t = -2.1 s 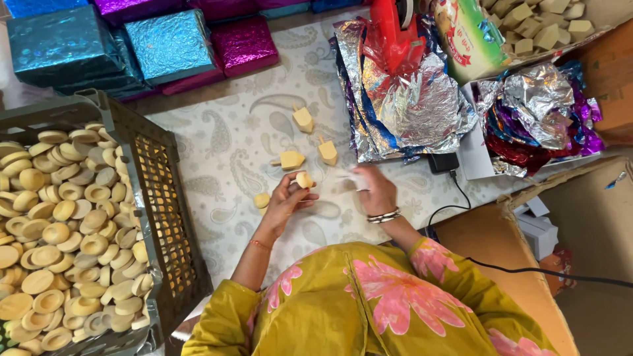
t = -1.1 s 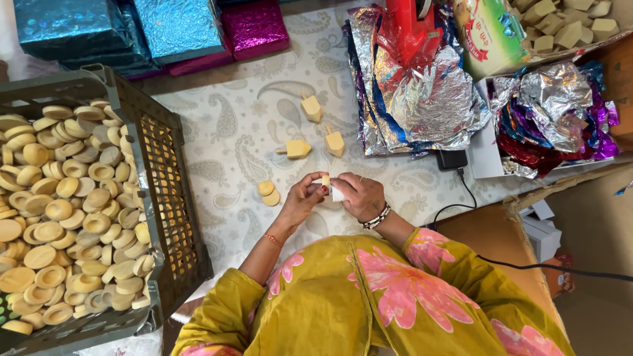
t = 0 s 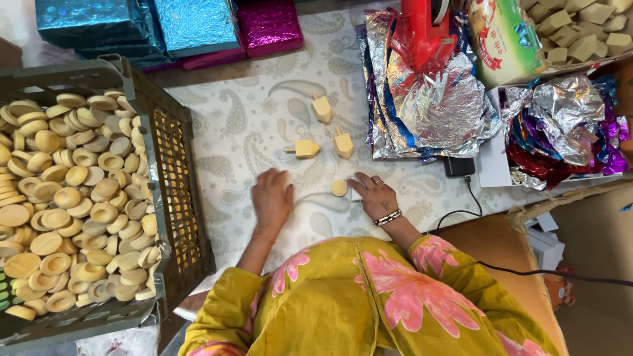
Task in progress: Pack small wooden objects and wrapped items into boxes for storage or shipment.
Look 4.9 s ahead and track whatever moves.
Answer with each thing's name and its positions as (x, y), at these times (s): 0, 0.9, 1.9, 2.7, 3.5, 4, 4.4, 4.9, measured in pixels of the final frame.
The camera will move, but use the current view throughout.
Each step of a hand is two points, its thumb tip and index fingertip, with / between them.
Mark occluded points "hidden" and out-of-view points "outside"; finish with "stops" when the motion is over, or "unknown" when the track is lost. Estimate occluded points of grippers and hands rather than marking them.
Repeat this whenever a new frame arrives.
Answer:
white wiping cloth: (355, 193) hidden (350, 191) (344, 196) (356, 182) (359, 187) (328, 192) (347, 196)
round wooden disc: (290, 183) (322, 177) (326, 177) (330, 184) (311, 185) stops
round wooden disc: (276, 195) (276, 195) (276, 195) (276, 195) (276, 195) (281, 193) (300, 187) (327, 180)
left hand: (294, 186)/(290, 171) (317, 169)/(319, 175) (324, 186)/(329, 168) (327, 192)/(332, 174) (314, 194)/(312, 181) (283, 202)/(282, 186) (312, 182)/(318, 173) (322, 186)/(326, 170)
right hand: (366, 196)/(350, 181) (338, 189)/(334, 169) (341, 180)/(334, 181) (338, 192)/(337, 183) (356, 187)/(352, 175) (369, 194)/(355, 178) (332, 197)/(320, 182) (337, 189)/(332, 182)

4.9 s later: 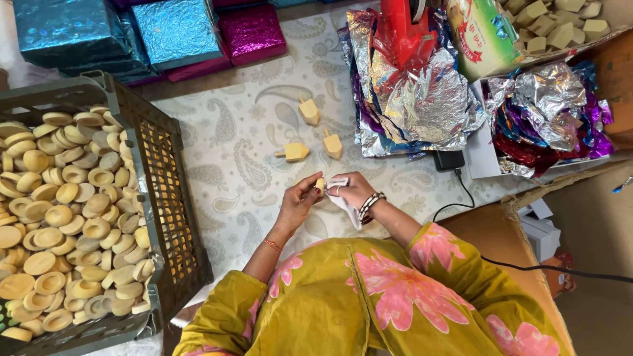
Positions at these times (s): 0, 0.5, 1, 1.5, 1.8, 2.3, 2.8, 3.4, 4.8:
white wiping cloth: (342, 198) (352, 178) (350, 184) (329, 159) (342, 160) (332, 175) (334, 174) (332, 179) (355, 167)
round wooden disc: (320, 184) (273, 178) (279, 182) stops
wooden spinning top: (296, 151) (296, 151) (296, 155) (283, 159) (313, 169) (336, 183) (341, 187) (335, 188) (340, 181)
wooden spinning top: (332, 145) (332, 145) (332, 145) (313, 152) (290, 165) stops
left hand: (317, 190)/(320, 174) (277, 184)/(274, 171) (281, 162)/(279, 155) (274, 172)/(273, 173) (303, 178)/(300, 180) (331, 193)/(332, 195) (335, 193)/(335, 198) (332, 193)/(335, 202) (331, 197)/(335, 203)
right hand: (332, 192)/(327, 185) (348, 183)/(346, 173) (364, 196)/(348, 178) (329, 163)/(326, 143) (333, 158)/(332, 145) (329, 173)/(331, 171) (337, 159)/(343, 173) (329, 176)/(332, 175) (370, 145)/(356, 152)

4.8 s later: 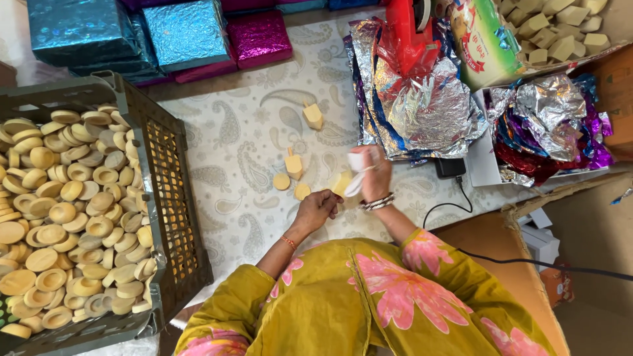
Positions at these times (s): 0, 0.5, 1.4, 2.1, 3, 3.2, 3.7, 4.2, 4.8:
white wiping cloth: (358, 170) (349, 183) (361, 174) (357, 193) (359, 199) (359, 200) (358, 199) (359, 199) (349, 183)
round wooden disc: (302, 191) (302, 191) (302, 191) (302, 191) (299, 193) (292, 194) (275, 196) (258, 199) (258, 199)
round wooden disc: (281, 181) (281, 181) (281, 181) (281, 181) (281, 181) (271, 180) (252, 173) stops
wooden spinning top: (342, 184) (345, 194) (343, 190) (285, 173) (230, 173) stops
wooden spinning top: (294, 165) (294, 165) (294, 165) (294, 165) (294, 165) (294, 165) (294, 163) (310, 182) (327, 193)
left hand: (333, 199)/(337, 205) (341, 206)/(343, 210) (337, 202)/(340, 210) (273, 186)/(281, 189) (333, 213)/(336, 202) (302, 205)/(309, 197) (302, 165)/(295, 147) (292, 180)/(297, 175) (322, 204)/(315, 204)
right hand: (373, 148)/(359, 155) (337, 164)/(336, 180) (377, 149)/(362, 165) (356, 171)/(361, 187) (355, 177)/(356, 190) (355, 177)/(356, 190) (355, 178)/(355, 189) (354, 181)/(353, 188) (354, 190)/(346, 178)

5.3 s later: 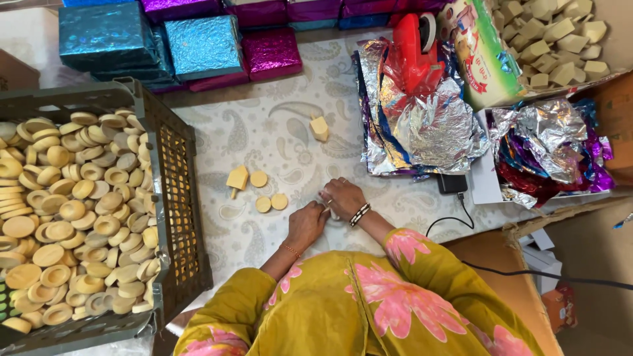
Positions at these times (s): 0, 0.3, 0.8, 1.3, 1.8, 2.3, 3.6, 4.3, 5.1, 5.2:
white wiping cloth: (325, 202) (338, 195) (346, 187) (359, 177) (352, 182) (360, 180) (349, 184) (360, 201) stops
wooden spinning top: (335, 204) (336, 205) (339, 199) (338, 192) (342, 196) (345, 196) (346, 203) (255, 188) stops
left hand: (328, 213)/(322, 214) (330, 211)/(326, 212) (336, 207)/(340, 218) (329, 204)/(333, 210) (340, 213)/(340, 216) (337, 211)/(344, 214) (344, 217)/(343, 222) (248, 204)/(242, 197) (305, 138)/(309, 130) (301, 139)/(303, 135)
right hand: (322, 197)/(327, 195) (334, 179)/(344, 189) (339, 180)/(341, 186) (372, 156)/(361, 167) (357, 163)/(351, 178) (375, 155)/(364, 165) (348, 165)/(346, 184) (364, 174)/(361, 192) (359, 180)/(358, 196) (359, 180)/(359, 196)

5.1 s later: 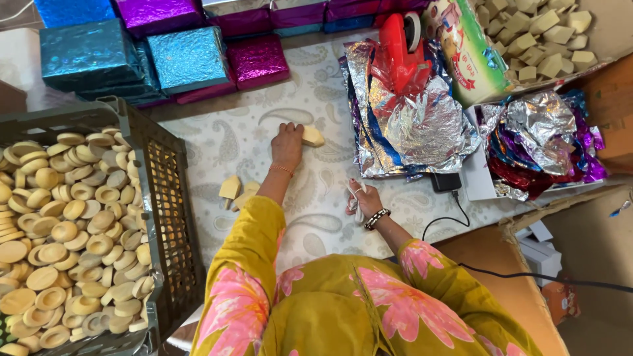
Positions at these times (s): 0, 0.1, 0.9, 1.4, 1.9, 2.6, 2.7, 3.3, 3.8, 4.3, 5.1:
white wiping cloth: (355, 203) (354, 201) (317, 210) (325, 189) (333, 192) (356, 176) (340, 189) (356, 182) (344, 189) (365, 191) (410, 183)
wooden spinning top: (313, 136) (309, 139) hidden hidden (330, 210) (333, 195) (332, 194) (346, 203) (340, 203) (282, 194) (275, 192)
left hand: (296, 140)/(300, 132) (293, 142)/(294, 137) (316, 217)/(312, 217) (324, 205)/(321, 208) (327, 213)/(332, 219) (328, 210)/(334, 214) (329, 208)/(332, 213) (338, 213)/(345, 220) (337, 216)/(338, 220) (280, 205)/(277, 207) (300, 205)/(297, 201)
right hand: (353, 180)/(353, 196) (352, 179)/(353, 195) (314, 212)/(314, 201) (316, 185)/(319, 196) (326, 191)/(326, 191) (372, 152)/(356, 162) (340, 171)/(337, 173) (361, 156)/(355, 176) (335, 174)/(335, 190) (361, 190)/(367, 187) (403, 209)/(412, 186)

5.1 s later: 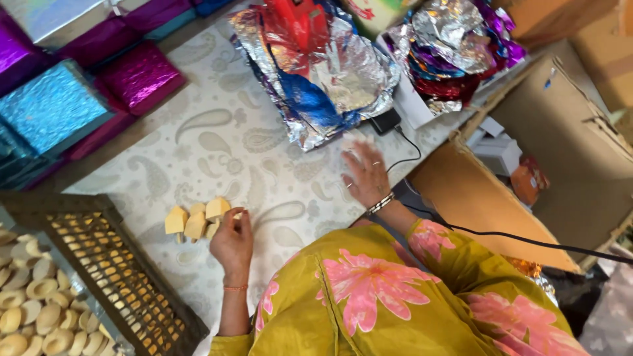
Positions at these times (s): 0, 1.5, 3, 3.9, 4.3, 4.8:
wooden spinning top: (218, 209) (201, 206) stops
small printed carton: hidden (526, 188) (504, 191) (523, 179) (558, 210) (461, 180)
left hand: (245, 213)/(241, 211) (355, 184)/(319, 154) (337, 186)/(304, 161) (335, 200)/(306, 179) (334, 210)/(313, 185) (317, 223)/(306, 205)
right hand: (349, 174)/(347, 150) (543, 186)/(540, 184) (512, 202)/(514, 206) (544, 189)/(549, 183) (606, 200)/(592, 178) (492, 196)/(490, 163)

